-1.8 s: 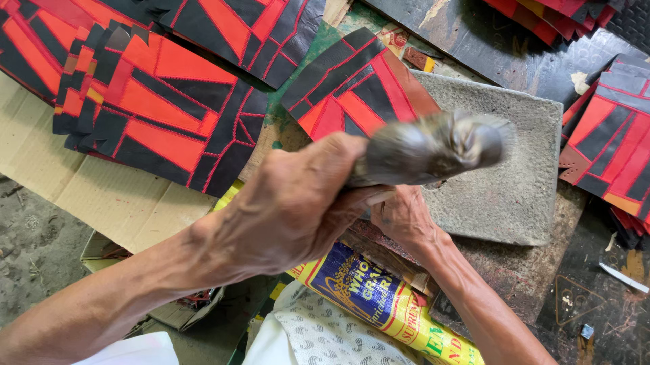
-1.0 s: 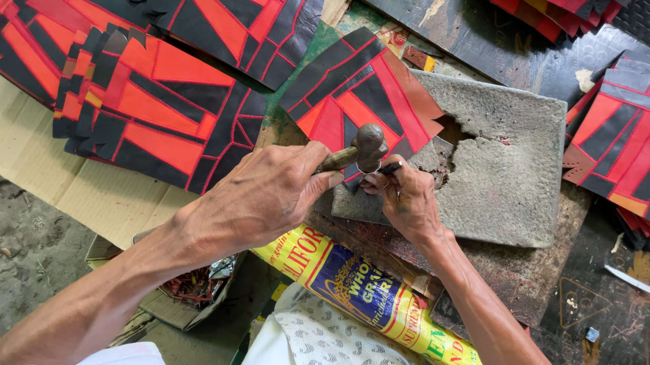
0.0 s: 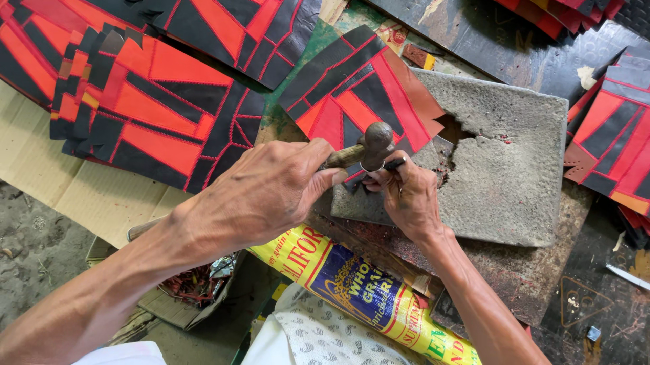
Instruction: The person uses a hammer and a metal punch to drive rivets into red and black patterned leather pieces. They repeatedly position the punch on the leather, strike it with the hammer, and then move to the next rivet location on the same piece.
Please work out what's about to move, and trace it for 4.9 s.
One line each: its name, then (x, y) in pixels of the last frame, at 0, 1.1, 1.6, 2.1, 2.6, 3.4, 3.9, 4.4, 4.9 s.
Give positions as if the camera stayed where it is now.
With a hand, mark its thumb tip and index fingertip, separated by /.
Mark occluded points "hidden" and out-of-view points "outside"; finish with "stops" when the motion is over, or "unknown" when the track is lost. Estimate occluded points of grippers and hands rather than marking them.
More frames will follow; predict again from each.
ball-peen hammer with wooden handle: (353, 155) (363, 158) (353, 153) (381, 120) (359, 137) (365, 141) (415, 124) (366, 159) (333, 135)
thin black metal punch: (388, 166) hidden (390, 164) (390, 169) (387, 171) (389, 167) (395, 166) (400, 165) (406, 164)
left hand: (337, 180)/(310, 173) (349, 182)/(328, 173) (336, 178)/(313, 171) (360, 161)/(348, 141) (346, 167)/(324, 159) (351, 171)/(329, 163) (386, 169)/(378, 141) (362, 180)/(345, 173) (337, 166)/(311, 152)
right hand: (378, 167)/(382, 169) (383, 169)/(380, 155) (381, 163)/(383, 164) (382, 165)/(379, 169) (373, 173)/(374, 177) (377, 169)/(378, 164) (378, 176)/(376, 167) (375, 171)/(369, 166) (407, 159)/(399, 161)

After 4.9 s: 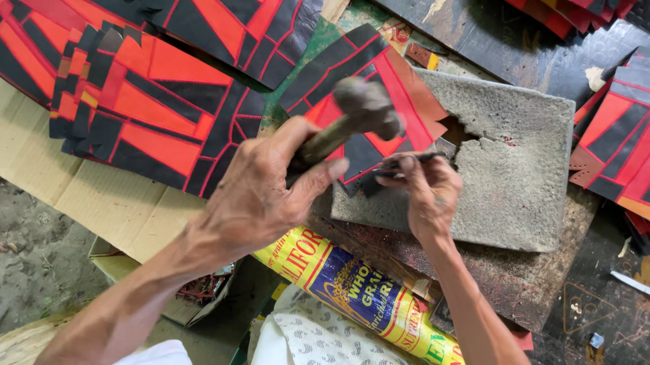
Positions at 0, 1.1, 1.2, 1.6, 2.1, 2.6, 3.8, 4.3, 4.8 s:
ball-peen hammer with wooden handle: (333, 137) (307, 100) (307, 99) (314, 110) (356, 123) (365, 149) (372, 153) (359, 146) (403, 143)
thin black metal punch: (408, 165) (390, 165) (390, 166) (388, 167) (379, 170) hidden hidden (392, 161) (393, 159)
red and black patchwork leather piece: (366, 101) (379, 95) stops
left hand: (337, 168)/(311, 154) (328, 114)/(305, 100) (321, 121)/(300, 109) (326, 135)/(300, 132) (358, 152)/(339, 140) (357, 175)/(335, 165) (363, 178)/(339, 169) (347, 174)/(323, 164) (388, 169)/(374, 148)
right hand: (410, 160)/(401, 162) (383, 166)/(383, 165) (381, 167)/(381, 166) (379, 168)/(380, 167) (371, 174)/(371, 170) (381, 168)/(380, 153) (380, 168)/(373, 156) (390, 160)/(379, 139) (381, 173)/(375, 166)

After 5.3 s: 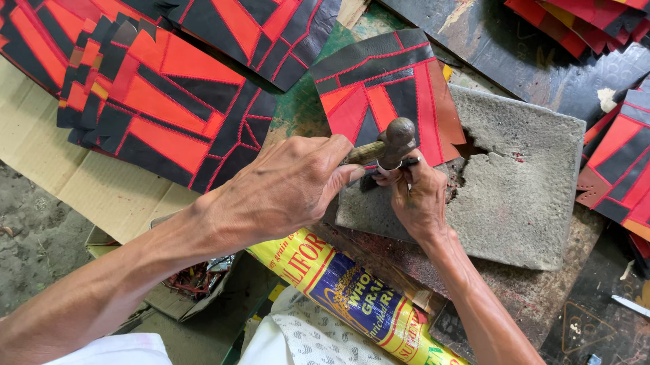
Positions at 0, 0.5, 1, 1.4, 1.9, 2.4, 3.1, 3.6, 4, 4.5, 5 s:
ball-peen hammer with wooden handle: (368, 152) (423, 136) (303, 135) (288, 143) (312, 115) (316, 96) (344, 45) (355, 34) (336, 16) (323, 106) (409, 126)
thin black metal punch: (399, 166) (400, 169) (401, 171) (426, 213) (464, 203) (343, 237) (442, 205) (395, 171) (391, 174) (390, 177) (388, 180)
red and black patchwork leather piece: (389, 99) (389, 99) (389, 99) (389, 99) (405, 105) (405, 104) (370, 117) (374, 106) stops
left hand: (356, 176)/(334, 166) (388, 180)/(382, 152) (310, 149)/(294, 143) (312, 144)/(301, 142) (335, 124)/(321, 108) (347, 110)/(320, 96) (321, 77)/(331, 44) (327, 63)/(358, 22) (344, 41)/(323, 29) (330, 128)/(305, 124) (383, 175)/(374, 135)
right hand: (391, 165)/(389, 158) (388, 174)/(383, 168) (397, 157)/(387, 159) (425, 207)/(411, 199) (471, 194)/(446, 192) (344, 227)/(336, 230) (432, 206)/(437, 201) (385, 175)/(386, 172) (381, 177)/(382, 175) (375, 179)/(380, 176) (374, 184)/(375, 172)

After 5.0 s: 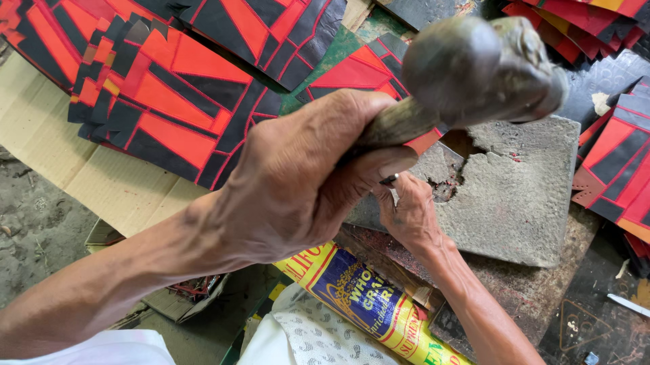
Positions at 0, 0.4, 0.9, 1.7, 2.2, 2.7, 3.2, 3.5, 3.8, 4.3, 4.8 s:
ball-peen hammer with wooden handle: (411, 117) (367, 158) (360, 158) (365, 158) (361, 155) (398, 140) (369, 157) (361, 151) (362, 154) (385, 160) (322, 115)
thin black metal punch: (388, 180) (390, 176) (392, 171) stops
red and black patchwork leather piece: (366, 83) (366, 83) (366, 83) (366, 83) (366, 83) (366, 83) (366, 83) (366, 83) (366, 83) (366, 83) (395, 114)
left hand: (386, 164)/(378, 126) (348, 184)/(332, 168) (346, 185)/(328, 167) (350, 181)/(333, 166) (349, 176)/(330, 161) (386, 168)/(372, 145) (355, 179)/(338, 164) (349, 173)/(330, 157) (350, 175)/(331, 158) (371, 175)/(355, 166) (350, 140)/(327, 120)
right hand: (374, 184)/(375, 172) (381, 178)/(381, 157) (387, 176)/(378, 162) (383, 173)/(380, 166) (382, 167)/(379, 164) (373, 174)/(377, 171) (378, 172)/(381, 154) (385, 166)/(387, 167) (382, 165)/(381, 165) (378, 171)/(378, 165) (387, 160)/(385, 168)

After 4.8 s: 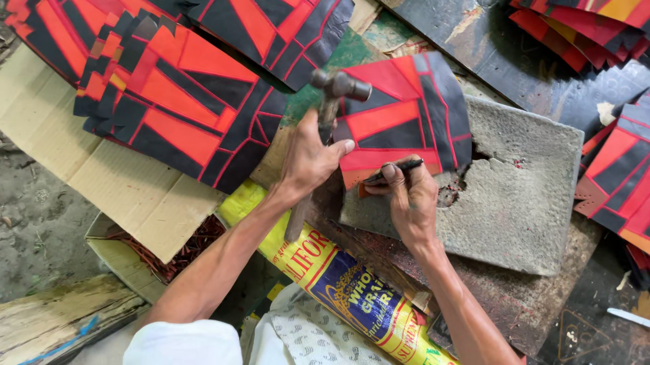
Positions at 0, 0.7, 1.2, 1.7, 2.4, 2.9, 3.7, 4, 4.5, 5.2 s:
ball-peen hammer with wooden handle: (326, 117) (320, 92) (326, 122) (359, 148) (372, 161) (366, 153) (356, 153) (364, 150) (438, 123) (364, 155)
left hand: (354, 143)/(331, 122) (329, 109)/(301, 115) (334, 145)/(305, 146) (356, 176)/(342, 160) (359, 185)/(335, 174) (359, 180)/(341, 159) (346, 176)/(321, 165) (355, 178)/(331, 162) (405, 175)/(393, 139) (352, 178)/(326, 167)
right hand: (389, 164)/(387, 172) (383, 179)/(383, 177) (379, 179)/(381, 177) (370, 180)/(375, 178) (378, 177)/(378, 167) (375, 178)/(375, 170) (384, 172)/(382, 168) (377, 172)/(380, 168) (375, 176)/(378, 164) (383, 168)/(379, 163)

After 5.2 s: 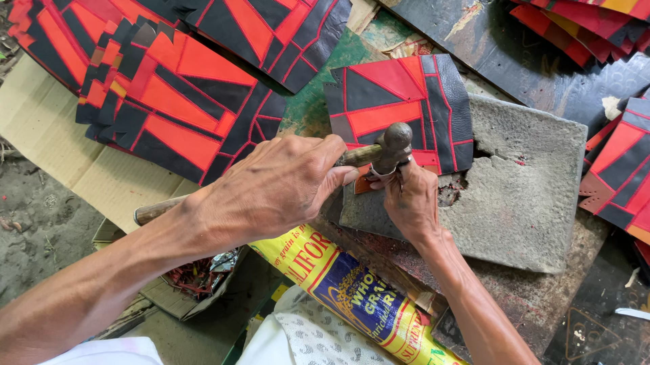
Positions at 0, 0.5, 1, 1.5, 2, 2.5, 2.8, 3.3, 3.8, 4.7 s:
ball-peen hammer with wooden handle: (364, 155) (431, 122) (289, 149) (317, 169) (319, 178) (313, 159) (326, 158) (348, 162) (391, 168) (301, 117)
thin black metal punch: (391, 168) (395, 170) (399, 171) (421, 231) (415, 222) (421, 193) (398, 176) (396, 178) (407, 166) (425, 149)
red and black patchwork leather piece: (399, 115) (399, 115) (399, 115) (415, 140) (398, 143) (385, 107) (385, 107) (385, 107) (385, 107) (391, 100)
left hand: (353, 178)/(326, 168) (396, 174)/(388, 139) (306, 160)/(291, 153) (356, 177)/(332, 171) (363, 183)/(337, 183) (332, 170)/(314, 172) (344, 177)/(319, 173) (360, 189)/(338, 178) (381, 185)/(364, 171) (333, 125)/(315, 114)
right hand: (384, 167)/(381, 162) (380, 176)/(377, 168) (399, 160)/(389, 172) (424, 229)/(409, 218) (403, 213)/(407, 209) (418, 189)/(407, 187) (395, 174)/(395, 174) (383, 177)/(389, 177) (378, 181)/(382, 174) (423, 135)/(422, 138)

